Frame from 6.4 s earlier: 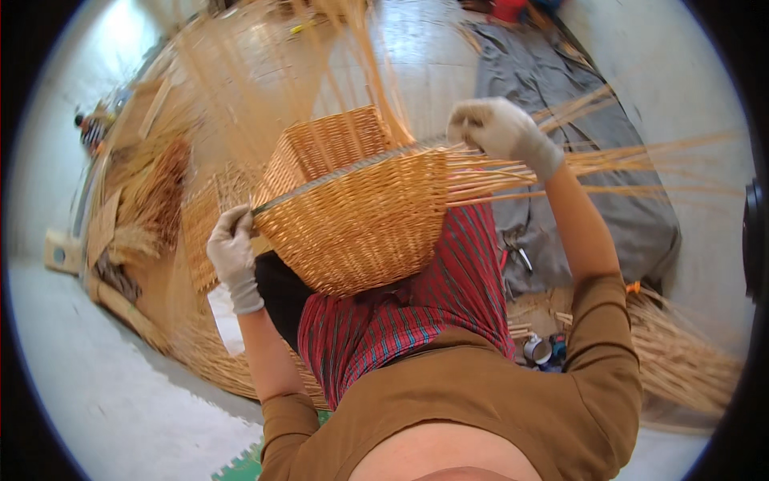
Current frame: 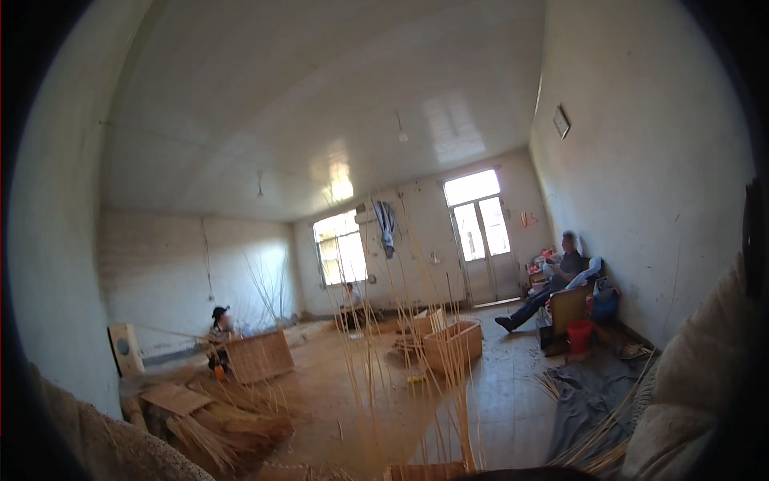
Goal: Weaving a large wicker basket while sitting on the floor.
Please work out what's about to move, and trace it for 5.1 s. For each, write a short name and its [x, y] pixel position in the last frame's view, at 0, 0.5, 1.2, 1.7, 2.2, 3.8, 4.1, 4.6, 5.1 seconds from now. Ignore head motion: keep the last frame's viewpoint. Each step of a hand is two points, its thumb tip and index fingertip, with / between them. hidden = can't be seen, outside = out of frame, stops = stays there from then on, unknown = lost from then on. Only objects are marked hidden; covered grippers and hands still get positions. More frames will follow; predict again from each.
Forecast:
unfinished wicker basket: [423, 473] [423, 473] outside outside outside outside outside outside outside
blue and white tape measure: hidden hidden hidden outside outside hidden hidden outside [543, 466]
left hand: [159, 456]/[133, 424] outside/[304, 472] outside outside outside/[500, 472] outside/[488, 464] outside outside/[432, 459] outside

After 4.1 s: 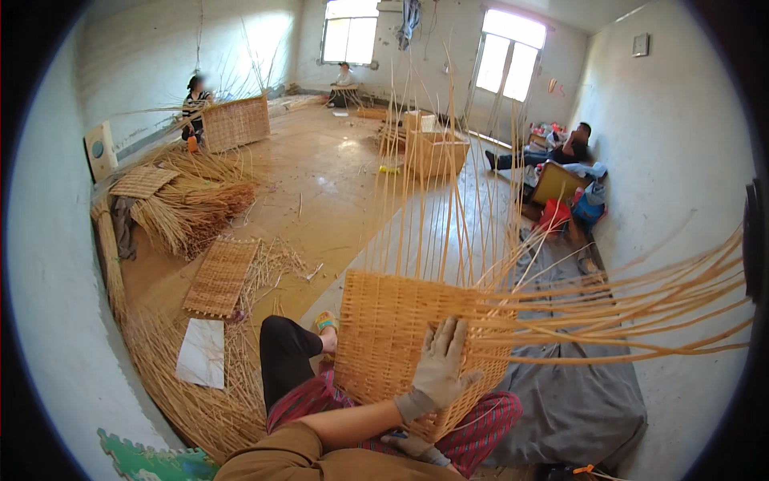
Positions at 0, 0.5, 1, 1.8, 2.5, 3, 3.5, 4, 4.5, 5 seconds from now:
unfinished wicker basket: [415, 351] [412, 330] [376, 326] [372, 302] [383, 303] [376, 306] [367, 333] [368, 340] [365, 329] [365, 339]
blue and white tape measure: hidden [440, 416] [484, 319] [429, 313] [458, 315] [478, 315] [471, 308] [457, 280] [463, 293] [454, 279]
left hand: [479, 369]/[460, 321] [416, 296]/[395, 251] [299, 289]/[282, 285] [302, 306]/[308, 305] [305, 314]/[297, 296] [288, 309]/[281, 307] [260, 311]/[266, 319] [284, 250]/[292, 250] [279, 254]/[287, 256] [275, 247]/[283, 250]
right hand: [382, 437]/[382, 423] [426, 417]/[435, 402] [479, 313]/[480, 314] [421, 310]/[429, 306] [471, 351]/[474, 353] [464, 313]/[465, 318] [461, 306]/[464, 309] [457, 273]/[451, 279] [464, 286]/[457, 291] [453, 275]/[446, 279]

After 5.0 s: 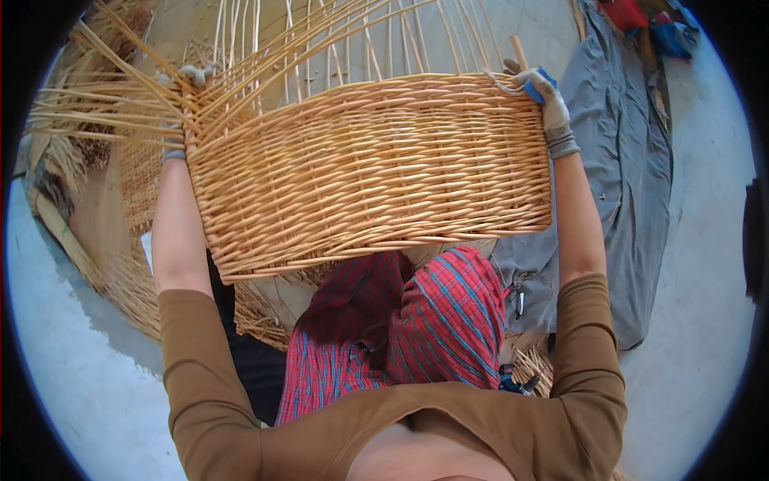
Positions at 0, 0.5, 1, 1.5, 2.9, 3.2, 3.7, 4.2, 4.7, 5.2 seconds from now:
unfinished wicker basket: [370, 171] [375, 173] [385, 186] [381, 189] [374, 170] [380, 171] [375, 192] [375, 209] [374, 226] [363, 232]
blue and white tape measure: [536, 84] [555, 109] [556, 85] [558, 91] [565, 127] [571, 135] [570, 171] [561, 207] [511, 300] [424, 323]
left hand: [172, 91]/[191, 81] [165, 118]/[183, 104] [182, 104]/[197, 89] [195, 111]/[211, 93] [228, 200]/[207, 183] [223, 210]/[205, 197] [211, 215]/[195, 200] [218, 222]/[207, 207] [223, 251]/[204, 240] [272, 327]/[273, 325]
right hand: [537, 76]/[518, 77] [559, 103]/[539, 103] [550, 75]/[537, 78] [552, 78]/[541, 81] [553, 117]/[552, 114] [555, 123]/[554, 114] [577, 160]/[552, 155] [568, 177]/[547, 171] [473, 292]/[486, 281] [402, 333]/[416, 315]

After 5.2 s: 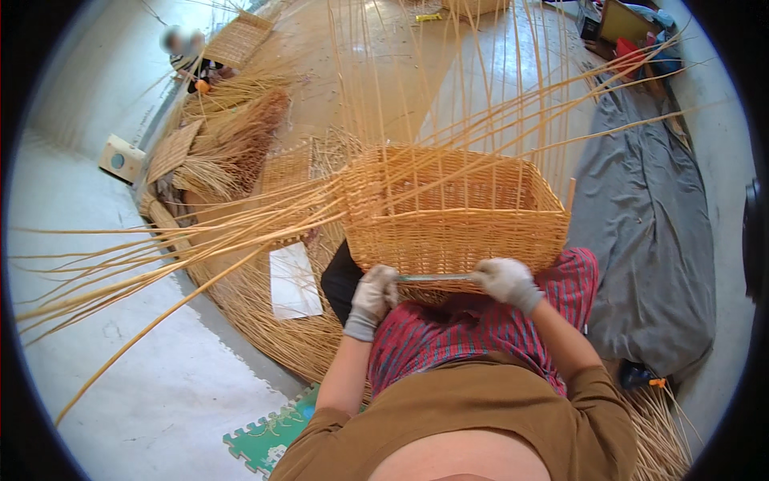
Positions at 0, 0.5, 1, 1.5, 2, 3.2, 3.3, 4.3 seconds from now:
blue and white tape measure: [483, 278] [452, 168] [458, 209] [446, 167] [448, 168] [581, 166] [581, 169] [581, 179]
left hand: [395, 274]/[394, 276] [314, 179]/[311, 174] [312, 190]/[309, 190] [314, 190]/[317, 183] [317, 188]/[323, 176] [312, 191]/[316, 180] [310, 192]/[315, 180] [309, 190]/[318, 175]
right hand: [470, 280]/[479, 278] [448, 168]/[461, 170] [458, 206]/[469, 212] [440, 168]/[450, 164] [442, 168]/[453, 166] [565, 167]/[572, 166] [572, 169]/[578, 169] [567, 178]/[573, 176]

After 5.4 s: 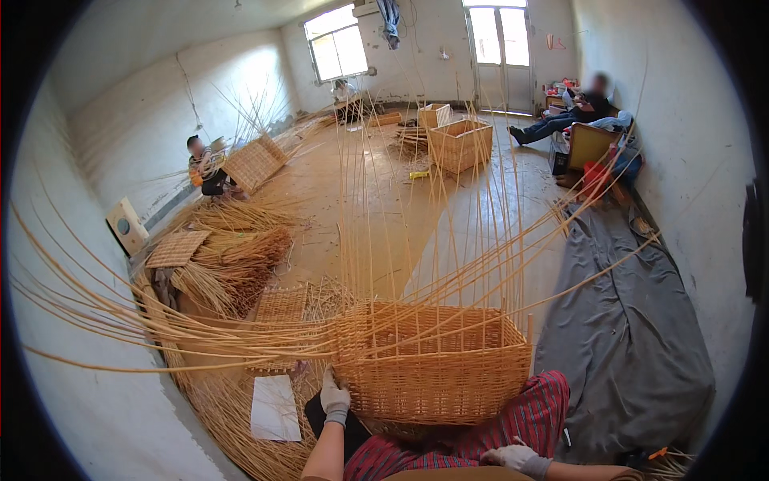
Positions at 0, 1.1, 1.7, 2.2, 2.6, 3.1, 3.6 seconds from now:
left hand: [339, 381]/[328, 364] [340, 386]/[339, 365] [333, 384]/[336, 364] [343, 385]/[338, 368] [377, 364]/[365, 362] [382, 367]/[378, 368] [376, 369]/[371, 366]
right hand: [488, 469]/[480, 460] [426, 350]/[411, 345] [417, 380]/[401, 374] [428, 378]/[406, 370] [431, 375]/[414, 370] [432, 377]/[419, 370] [426, 374]/[412, 366]

